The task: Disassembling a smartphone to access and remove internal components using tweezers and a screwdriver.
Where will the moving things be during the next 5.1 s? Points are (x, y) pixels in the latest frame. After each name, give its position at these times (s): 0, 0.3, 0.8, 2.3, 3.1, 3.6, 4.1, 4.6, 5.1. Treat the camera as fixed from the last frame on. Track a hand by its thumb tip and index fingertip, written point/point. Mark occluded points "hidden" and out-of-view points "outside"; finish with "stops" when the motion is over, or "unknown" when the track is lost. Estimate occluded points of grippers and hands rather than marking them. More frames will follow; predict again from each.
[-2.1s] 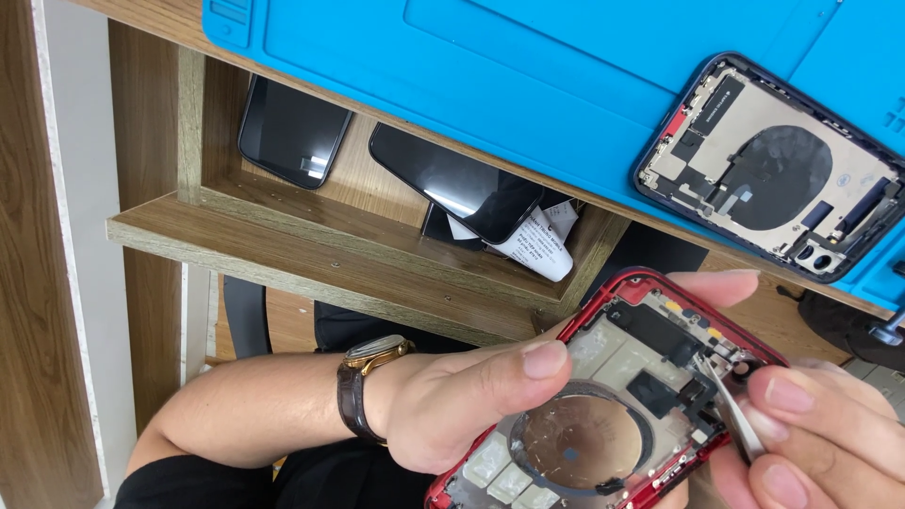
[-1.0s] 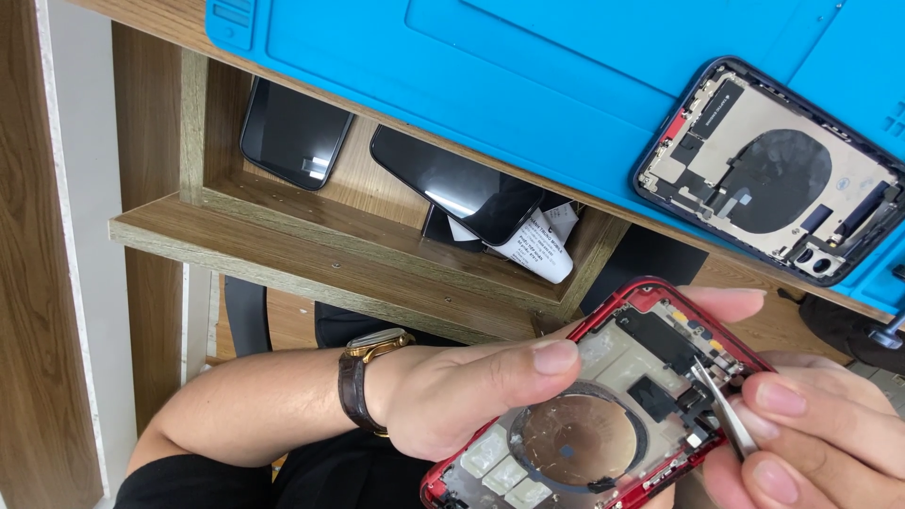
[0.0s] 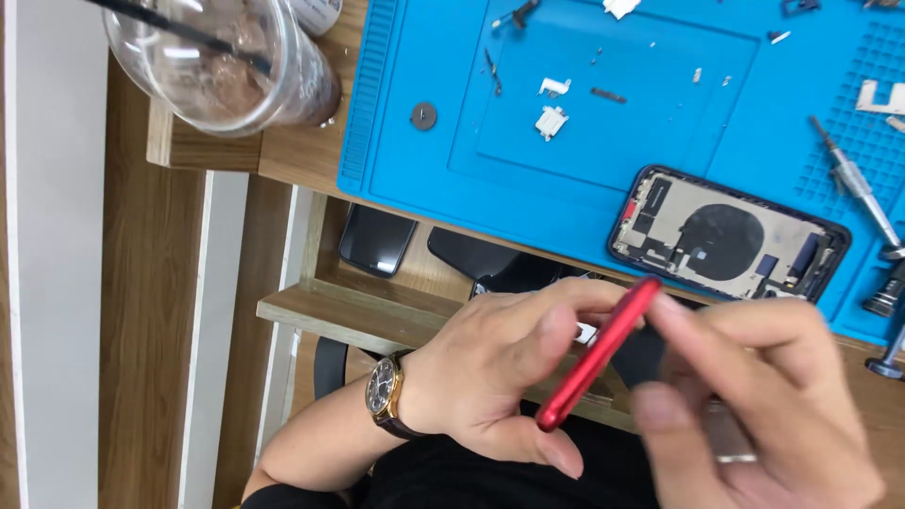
red phone housing: (600, 353) (576, 358) (610, 384) (592, 345) (615, 336) (620, 361) (628, 369) (619, 367) (604, 364)
metal tweezers: (727, 436) (707, 437) (713, 322) (726, 370) (728, 367) (716, 334) (710, 339) (696, 360) (669, 374)
black and orange flex cable: hidden (598, 363) hidden (613, 340) (639, 351) hidden hidden hidden (628, 396)
left hand: (566, 468)/(566, 319) (575, 491)/(562, 351) (617, 468)/(635, 345) (570, 423)/(569, 267) (627, 419)/(634, 316) (639, 388)/(643, 262) (629, 369)/(654, 272) (628, 368)/(657, 274) (613, 367)/(649, 277)
right hand: (656, 365)/(674, 293) (587, 366)/(625, 309) (607, 380)/(623, 361) (641, 365)/(655, 277) (613, 361)/(634, 310) (612, 368)/(637, 358) (687, 363)/(653, 385) (610, 372)/(625, 355) (645, 375)/(608, 374)

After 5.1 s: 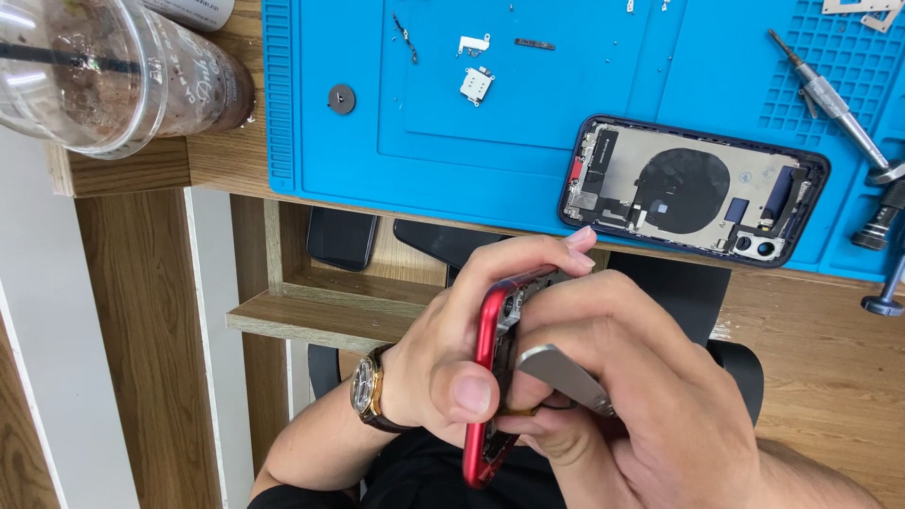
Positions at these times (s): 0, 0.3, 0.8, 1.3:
red phone housing: (496, 375) (487, 373) (484, 364) (474, 339)
metal tweezers: (568, 380) (581, 410) (569, 394) (567, 382)
black and orange flex cable: (520, 411) (517, 410) (512, 408) (494, 414)
left hand: (478, 389)/(568, 257) (467, 381)/(565, 264) (471, 358)/(563, 256) (437, 329)/(549, 250)
right hand: (527, 390)/(511, 382) (485, 403)/(487, 384) (505, 384)/(498, 391) (512, 392)/(498, 399)

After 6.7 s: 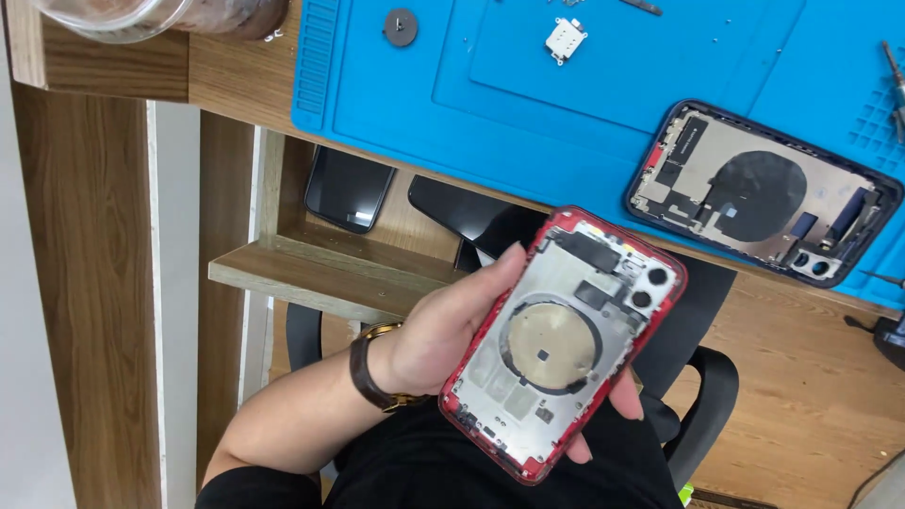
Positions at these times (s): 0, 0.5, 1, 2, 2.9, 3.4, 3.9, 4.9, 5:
red phone housing: (563, 345) (552, 309) (548, 291) (537, 282) (533, 279) (531, 277) (518, 269) stops
black screwdriver: hidden (702, 266) (664, 220) (663, 223) (660, 222) (629, 220) (618, 213) (637, 206) (628, 207)
left hand: (520, 249)/(628, 308) (524, 226)/(581, 239) (520, 205)/(578, 230) (510, 198)/(564, 216) (508, 194)/(560, 217) (504, 195)/(561, 214) (491, 190)/(559, 215) (517, 232)/(559, 228) (515, 232)/(560, 227)

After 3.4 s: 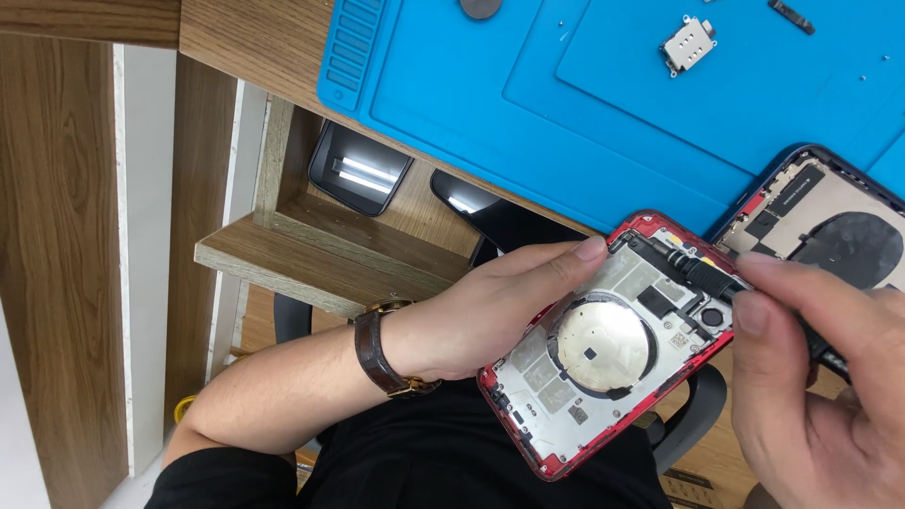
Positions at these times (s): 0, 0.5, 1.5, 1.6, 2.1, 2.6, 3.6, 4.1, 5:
black screwdriver: (742, 297) (742, 295) (758, 284) (751, 285) (760, 288) (748, 284) (760, 274) (746, 275) (746, 279)
left hand: (597, 244)/(650, 268) (591, 244)/(656, 276) (622, 309)/(660, 296) (621, 309)/(659, 294) (620, 307)/(656, 292) (619, 306)/(654, 292) (625, 301)/(654, 295) (622, 301)/(651, 295) (620, 299)/(642, 302)
right hand: (742, 316)/(764, 258) (805, 342)/(751, 261) (720, 317)/(768, 246) (752, 298)/(755, 252) (749, 304)/(764, 270) (742, 287)/(753, 261) (776, 287)/(780, 235) (753, 287)/(756, 258) (747, 285)/(754, 260)

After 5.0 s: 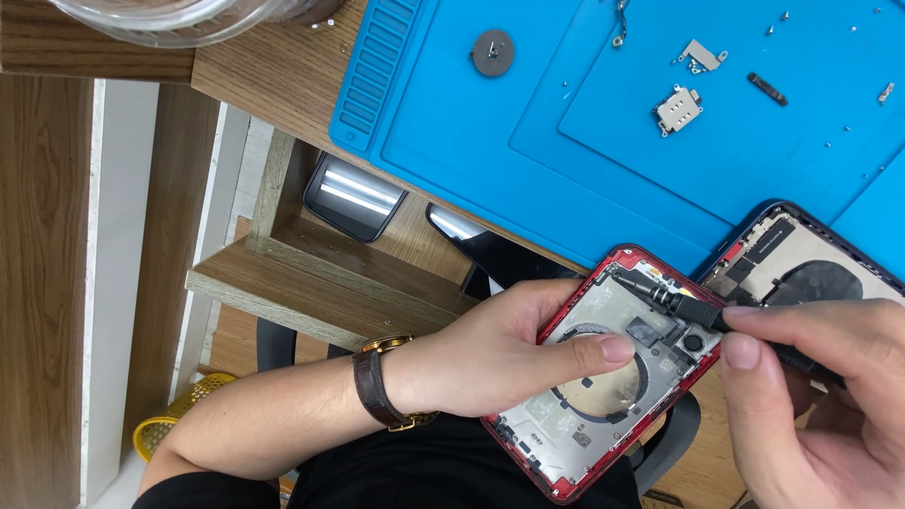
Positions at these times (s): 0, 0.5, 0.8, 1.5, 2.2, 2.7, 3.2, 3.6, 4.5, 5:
red phone housing: (605, 373) (605, 373) (604, 371) (606, 369) (613, 367) (561, 356) (355, 249) (430, 222) (583, 337) (574, 333)
black screwdriver: (735, 327) (724, 330) (733, 320) (741, 321) (792, 277) (694, 207) (561, 111) (565, 135) (647, 321) (633, 308)
left hand: (625, 345)/(641, 345) (624, 345)/(645, 342) (623, 345)/(639, 345) (620, 342)/(645, 342) (624, 347)/(644, 337) (563, 332)/(584, 303) (347, 219)/(423, 209) (424, 203)/(472, 127) (579, 313)/(600, 316) (569, 309)/(589, 317)
right hand: (737, 332)/(741, 309) (727, 334)/(738, 316) (735, 326)/(740, 304) (746, 329)/(749, 307) (780, 275)/(795, 259) unknown

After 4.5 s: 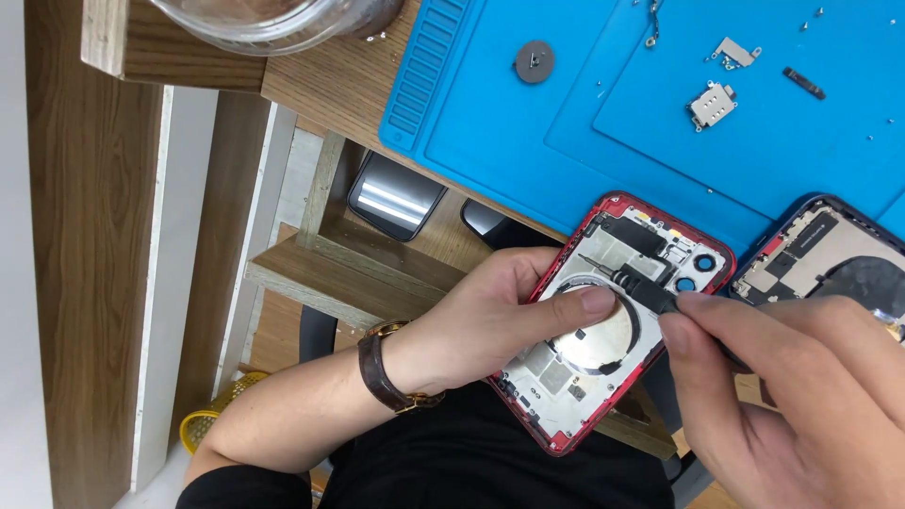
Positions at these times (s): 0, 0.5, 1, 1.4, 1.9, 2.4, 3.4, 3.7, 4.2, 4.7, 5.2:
red phone housing: (608, 322) (600, 319) (592, 322) (587, 318) (583, 316) (583, 315) (589, 317) (589, 316) (591, 314) (491, 280) (536, 286)
black screwdriver: (672, 308) (659, 298) (677, 302) (688, 292) (688, 293) (674, 293) (698, 289) (700, 295) (694, 290) (772, 331) (741, 355)
left hand: (604, 298)/(626, 305) (594, 295)/(615, 306) (586, 293)/(616, 307) (580, 290)/(610, 303) (578, 290)/(606, 302) (577, 287)/(603, 304) (584, 289)/(612, 300) (584, 288)/(612, 298) (585, 287)/(612, 295) (486, 261)/(501, 270) (529, 264)/(545, 258)
right hand: (666, 332)/(690, 288) (645, 326)/(668, 287) (672, 309)/(684, 271) (690, 301)/(714, 255) (694, 297)/(711, 259) (672, 311)/(696, 257) (687, 330)/(719, 255) (695, 323)/(708, 261) (695, 317)/(710, 283) (744, 336)/(795, 323) (724, 313)/(715, 221)

